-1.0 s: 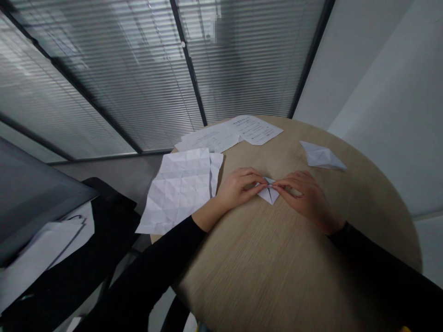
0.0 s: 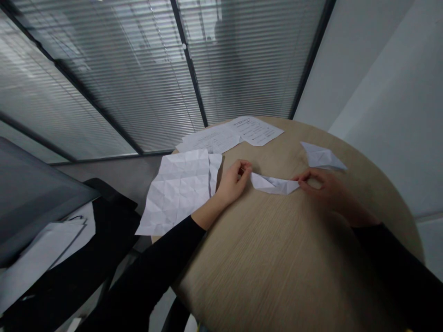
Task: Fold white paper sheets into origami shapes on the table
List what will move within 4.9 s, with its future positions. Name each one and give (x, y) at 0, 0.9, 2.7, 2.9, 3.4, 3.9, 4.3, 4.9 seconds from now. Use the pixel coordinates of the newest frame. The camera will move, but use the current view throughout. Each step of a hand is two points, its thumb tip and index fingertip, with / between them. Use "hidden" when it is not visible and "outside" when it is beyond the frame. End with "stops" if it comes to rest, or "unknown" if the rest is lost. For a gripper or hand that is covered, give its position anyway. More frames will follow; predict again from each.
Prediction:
white paper boat: (275, 185) (276, 192) (335, 173) (332, 172) (338, 173) stops
creased white paper sheet: (179, 190) (179, 190) (179, 190) (179, 190) (179, 190) (179, 187) (177, 188) (188, 185)
left hand: (251, 169)/(251, 167) (264, 191)/(256, 187) (259, 182)/(258, 178) (259, 182)/(258, 177) (261, 185)/(260, 178) (221, 175)/(209, 164) (214, 183)/(200, 179) (210, 175)/(209, 180)
right hand: (299, 182)/(300, 185) (288, 191)/(285, 187) (351, 167)/(355, 155) (334, 168)/(330, 160) (275, 199)/(266, 182) stops

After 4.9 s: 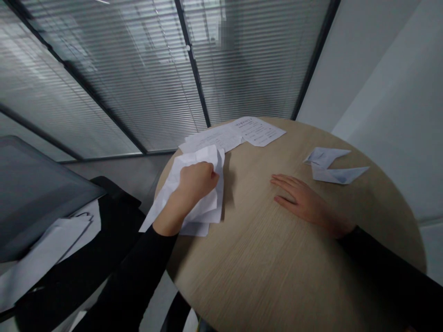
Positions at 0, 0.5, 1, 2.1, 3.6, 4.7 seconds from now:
creased white paper sheet: (190, 184) (250, 187) (267, 191) (275, 191) (275, 189) (275, 184)
left hand: (212, 174)/(211, 179) (264, 173)/(260, 179) (256, 179)/(256, 172) (257, 196)/(261, 187) (260, 208)/(265, 192) (247, 170)/(256, 183)
right hand: (275, 197)/(267, 181) (290, 176)/(279, 172) (290, 187)/(287, 182) (281, 193)/(270, 181) (284, 191)/(274, 184) unknown

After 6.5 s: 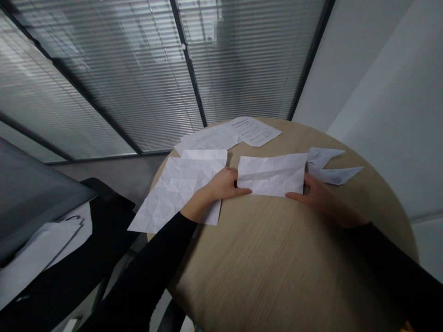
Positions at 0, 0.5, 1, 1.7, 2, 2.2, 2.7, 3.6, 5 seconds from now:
creased white paper sheet: (271, 176) (270, 176) (275, 165) (262, 169) (265, 170) (270, 173) (274, 173) (270, 174) (270, 182)
right hand: (286, 193)/(287, 175) (291, 184)/(288, 179) (300, 171)/(299, 164) (284, 196)/(283, 181) (290, 184)/(290, 170) (294, 175)/(295, 169) (296, 174)/(295, 173) (295, 186)/(287, 181) (285, 190)/(286, 183)

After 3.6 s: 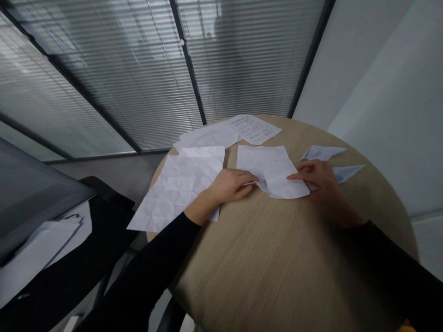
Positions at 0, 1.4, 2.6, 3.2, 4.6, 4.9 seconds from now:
creased white paper sheet: (270, 172) (270, 180) (269, 189) (266, 193) (265, 196) (264, 196)
left hand: (251, 185)/(258, 183) (256, 176)/(238, 187) (252, 180)/(251, 178) (246, 183)/(254, 171) (261, 206)/(260, 180) (261, 202)/(259, 179)
right hand: (295, 184)/(288, 179) (285, 189)/(287, 182) (283, 181)/(279, 180) (280, 180)/(272, 172) (271, 191)/(262, 176) (268, 196)/(262, 174)

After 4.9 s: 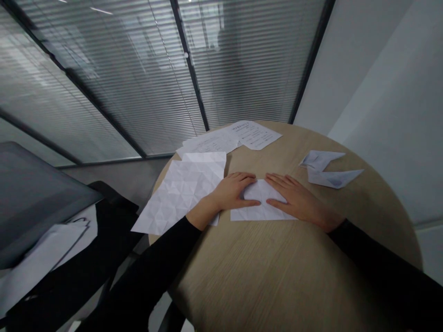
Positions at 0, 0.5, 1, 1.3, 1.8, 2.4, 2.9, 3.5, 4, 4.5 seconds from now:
creased white paper sheet: (264, 200) (264, 199) (264, 197) (263, 195) (266, 195) (267, 190) (268, 194) (263, 189) stops
left hand: (260, 206)/(259, 183) (256, 198)/(261, 181) (250, 186)/(258, 182) (253, 192)/(258, 180) (259, 213)/(258, 177) (258, 196)/(257, 178) (258, 196)/(254, 183) (254, 188)/(253, 182) (247, 189)/(255, 188) (250, 204)/(260, 191)
right hand: (268, 200)/(262, 179) (273, 195)/(263, 178) (276, 190)/(265, 175) (266, 202)/(260, 181) (275, 194)/(273, 172) (278, 189)/(276, 173) (278, 190)/(284, 191) (275, 194)/(268, 185) (276, 193)/(271, 188) (277, 191)/(273, 188)

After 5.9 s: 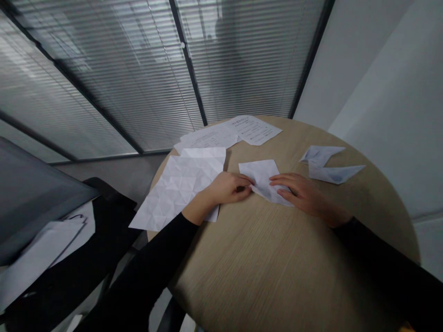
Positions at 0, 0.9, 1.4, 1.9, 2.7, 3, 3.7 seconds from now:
left hand: (250, 190)/(254, 193) (251, 183)/(245, 183) (247, 185)/(257, 175) (240, 181)/(255, 178) (254, 191)/(256, 179) (252, 194)/(257, 179) (254, 195)/(256, 179)
right hand: (276, 191)/(268, 186) (279, 179)/(278, 177) (272, 192)/(260, 187) (263, 219)/(252, 192) (266, 218)/(260, 188) (274, 203)/(273, 176) (269, 194)/(267, 171)

